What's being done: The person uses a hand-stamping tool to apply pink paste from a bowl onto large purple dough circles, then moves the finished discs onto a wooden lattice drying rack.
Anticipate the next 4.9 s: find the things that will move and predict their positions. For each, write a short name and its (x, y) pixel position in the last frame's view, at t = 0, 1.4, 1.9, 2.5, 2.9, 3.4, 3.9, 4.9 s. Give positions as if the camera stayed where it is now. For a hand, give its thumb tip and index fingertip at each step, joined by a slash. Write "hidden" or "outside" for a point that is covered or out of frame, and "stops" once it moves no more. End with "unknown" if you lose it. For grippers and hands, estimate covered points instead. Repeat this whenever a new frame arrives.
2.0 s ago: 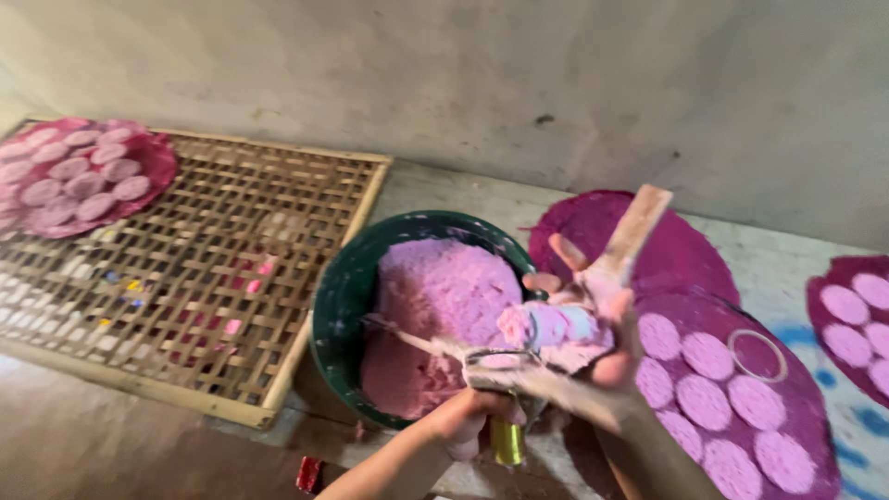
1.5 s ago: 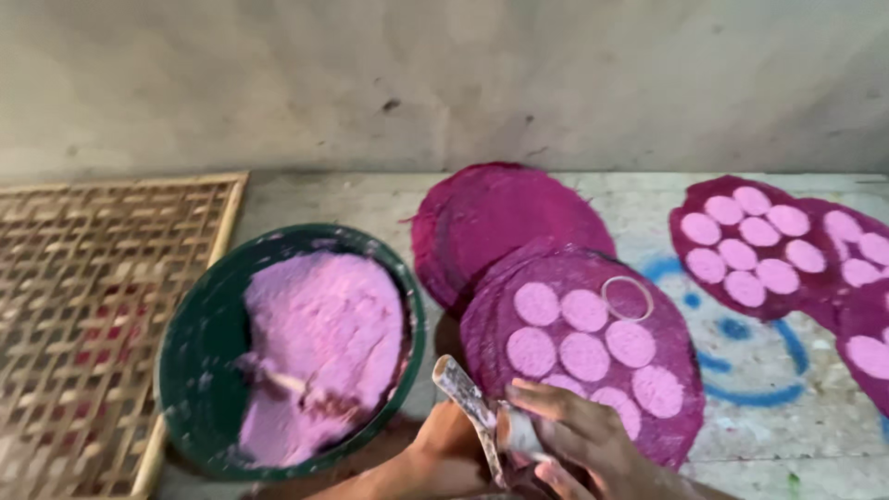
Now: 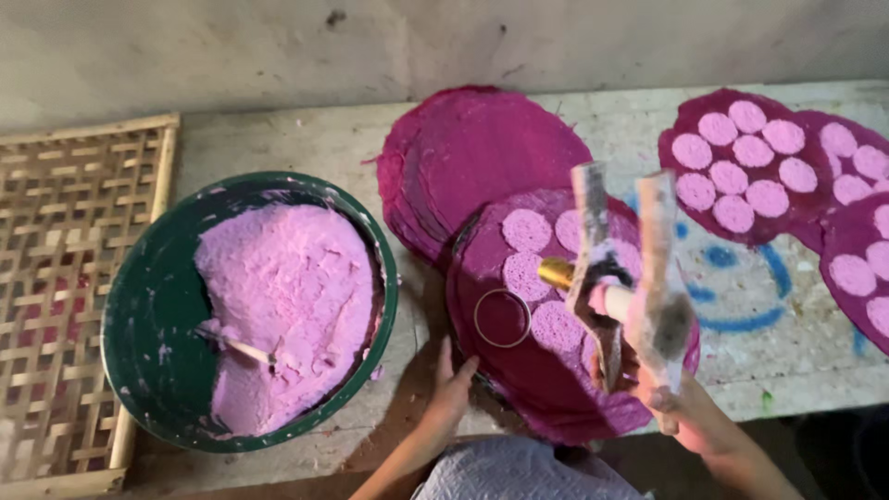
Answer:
wooden hand press with brass nozzle: (622, 299) (540, 298) (518, 307) (534, 294) (564, 309) (640, 323) (669, 336) (720, 346)
thin white ring mold: (501, 318) (501, 318) (501, 318) (501, 318) (501, 318) (510, 327) (512, 333) (524, 330)
left hand: (476, 356)/(448, 333) (435, 229)/(454, 232) (416, 231)/(436, 237) (437, 218)/(461, 223) (475, 316)/(472, 300) (508, 363)/(479, 333) (477, 342)/(472, 337) (527, 361)/(503, 286)
right hand: (671, 393)/(617, 336) (594, 318)/(592, 345) (572, 325)/(575, 367) (586, 314)/(591, 349) (630, 368)/(576, 346) (688, 402)/(622, 355) (712, 411)/(643, 359) (754, 425)/(695, 359)

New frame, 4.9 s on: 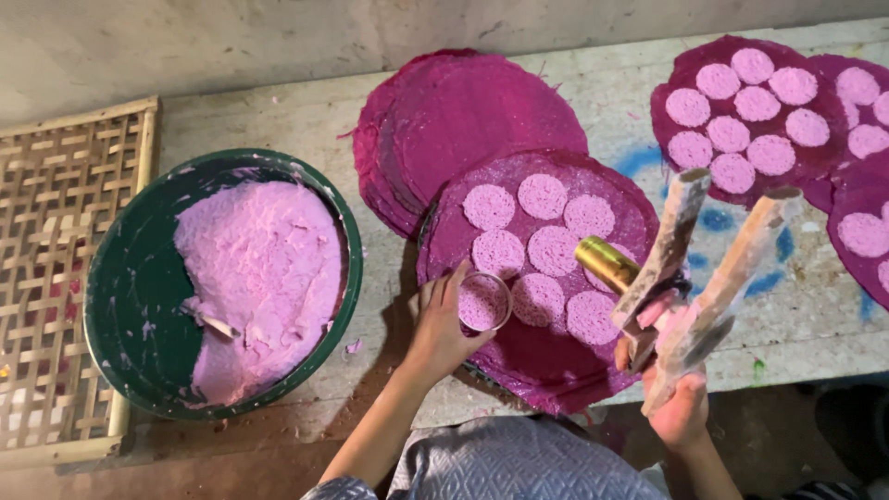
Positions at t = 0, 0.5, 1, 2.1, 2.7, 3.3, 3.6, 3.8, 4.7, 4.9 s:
wooden hand press with brass nozzle: (674, 306) (515, 169) (353, 166) (380, 176) (380, 176) (380, 176) (380, 176) (380, 176) (495, 127) (526, 195)
thin white ring mold: (482, 301) (388, 371) (365, 403) hidden hidden (453, 401) (418, 401) (400, 401) (472, 293) (479, 285)
round purple mesh sheet with pink discs: (542, 271) (542, 271) (542, 271) (538, 275) (759, 263) (793, 226) stops
left hand: (494, 333)/(464, 258) (405, 403)/(362, 334) (386, 389)/(371, 352) (450, 270)/(447, 251) (748, 196)/(764, 179) (648, 227)/(652, 208) (428, 337)/(396, 325) (380, 379)/(355, 364) (453, 289)/(442, 284) (467, 266)/(450, 249)
right hand: (705, 385)/(657, 321) (536, 245)/(519, 233) (369, 202)/(381, 183) (646, 241)/(646, 237) outside (882, 223)/(886, 210) (622, 218)/(618, 207) (466, 226)/(471, 191) (527, 212)/(498, 194) (585, 242)/(546, 268)

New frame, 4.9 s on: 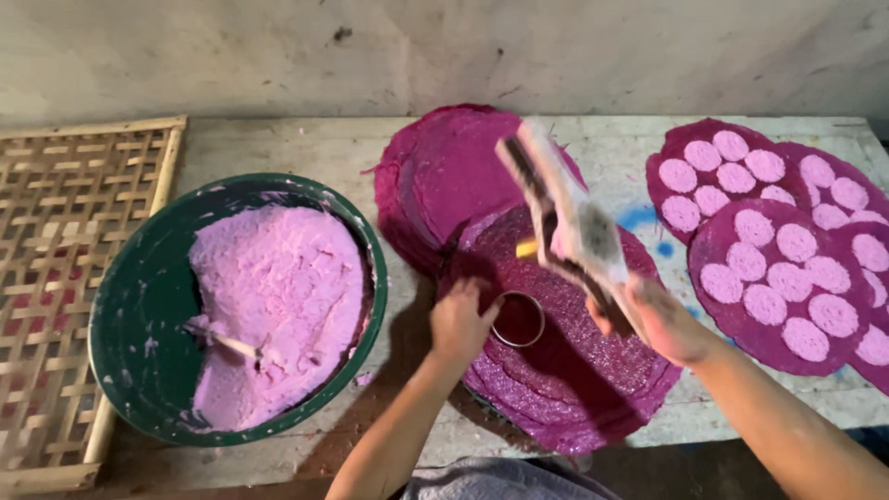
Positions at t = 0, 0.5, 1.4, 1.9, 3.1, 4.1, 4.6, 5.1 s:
wooden hand press with brass nozzle: (572, 236) (538, 289) (516, 279) (530, 280) (651, 296) (605, 436) (352, 434) (41, 333)
thin white ring mold: (517, 318) (513, 315) (513, 315) (513, 315) (523, 319) (532, 269) stops
left hand: (502, 298)/(486, 281) (422, 230)/(456, 240) (419, 226)/(441, 241) (435, 232)/(453, 247) (510, 334)/(519, 288) (616, 416)/(600, 369) (319, 418)/(324, 379) (89, 371)/(106, 353)
right hand: (634, 282)/(585, 306) (589, 290)/(594, 336) (555, 291)/(555, 300) (569, 289)/(581, 310) (722, 354)/(666, 349) (734, 432)/(735, 422) (583, 414)/(572, 396) (178, 289)/(177, 242)

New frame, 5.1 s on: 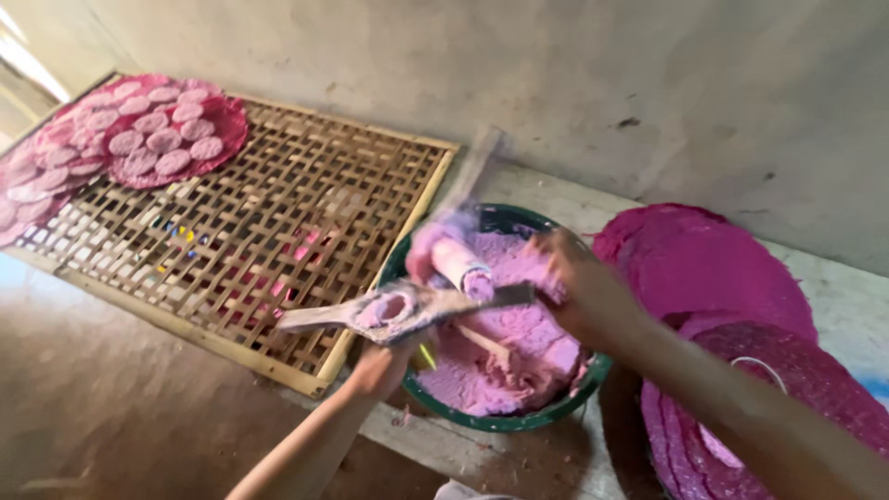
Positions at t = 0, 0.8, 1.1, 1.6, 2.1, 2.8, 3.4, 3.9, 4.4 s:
wooden hand press with brass nozzle: (417, 285) (381, 282) (379, 281) (443, 296) (438, 313) (445, 269) (467, 334) (464, 321) (456, 307)
paste-covered wooden spatula: (482, 343) (458, 337) (450, 335) (544, 330) (516, 338) (503, 332) (553, 348) (569, 323) (556, 324)
left hand: (430, 326)/(435, 316) (405, 299)/(382, 276) (400, 296)/(374, 271) (467, 333)/(455, 281) (457, 346)/(446, 301) (450, 285)/(432, 243) (483, 339)/(483, 335) (481, 336)/(481, 313) (458, 324)/(450, 274)
right hand: (532, 294)/(539, 257) (471, 284)/(476, 288) (483, 339)/(476, 340) (568, 335)/(550, 323) (571, 364)/(547, 346) (514, 350)/(506, 328) (504, 371)/(510, 358) (543, 341)/(538, 339) (530, 337)/(526, 332)

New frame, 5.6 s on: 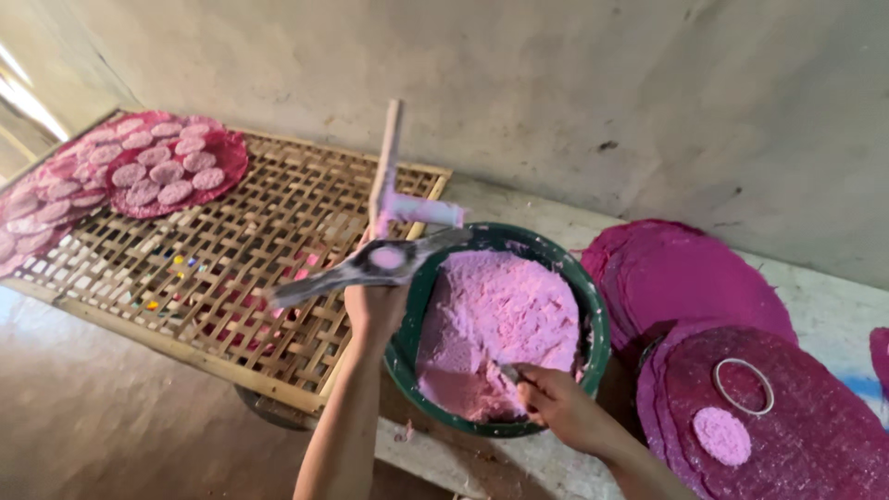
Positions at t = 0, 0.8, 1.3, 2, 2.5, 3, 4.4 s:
wooden hand press with brass nozzle: (389, 243) outside outside outside outside (887, 455) (799, 407)
thin white ring mold: (743, 386) (743, 386) (743, 386) (771, 423) (774, 438) (783, 426) (783, 426)
paste-covered wooden spatula: (508, 372) (483, 347) stops
round dark red mesh sheet: (771, 419) (771, 419) (813, 460) (803, 440) stops
left hand: (410, 261)/(395, 235) outside outside/(844, 477) (721, 477)/(749, 416) (750, 472)/(773, 425) (777, 356)/(796, 347) (690, 302)/(712, 315)
right hand: (516, 383)/(502, 367) outside outside outside outside outside (858, 452)/(858, 499)

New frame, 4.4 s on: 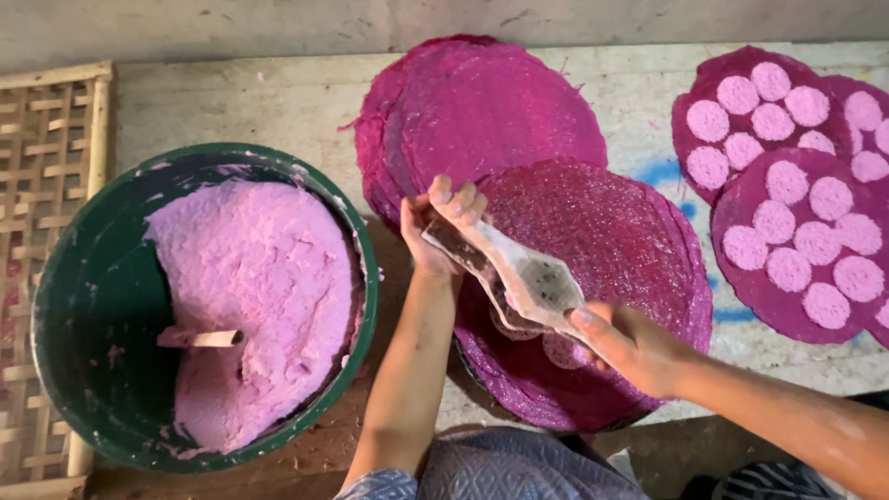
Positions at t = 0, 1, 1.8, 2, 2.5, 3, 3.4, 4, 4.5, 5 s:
wooden hand press with brass nozzle: (528, 285) (569, 277) (725, 292) (645, 281) (566, 259) (588, 227) (528, 235) (527, 226) (510, 238) (522, 222)
thin white ring mold: (517, 314) (517, 314) (514, 248) (520, 258) (511, 256) (503, 254) stops
left hand: (407, 201)/(435, 208) (479, 275)/(473, 227) (516, 283)/(496, 201) (549, 296)/(552, 215) (536, 305)/(544, 255) (528, 257)/(498, 200) (404, 166)/(437, 166) (415, 170)/(437, 175) (407, 172)/(429, 181) (414, 162)/(434, 171)
right hand: (579, 313)/(588, 349) (646, 348)/(580, 332) (775, 372)/(691, 316) (705, 352)/(614, 326) (617, 342)/(598, 308) (657, 270)/(605, 297) (579, 245)/(595, 292) (564, 238)/(581, 269) (555, 248)/(560, 280) (558, 238)/(567, 266)

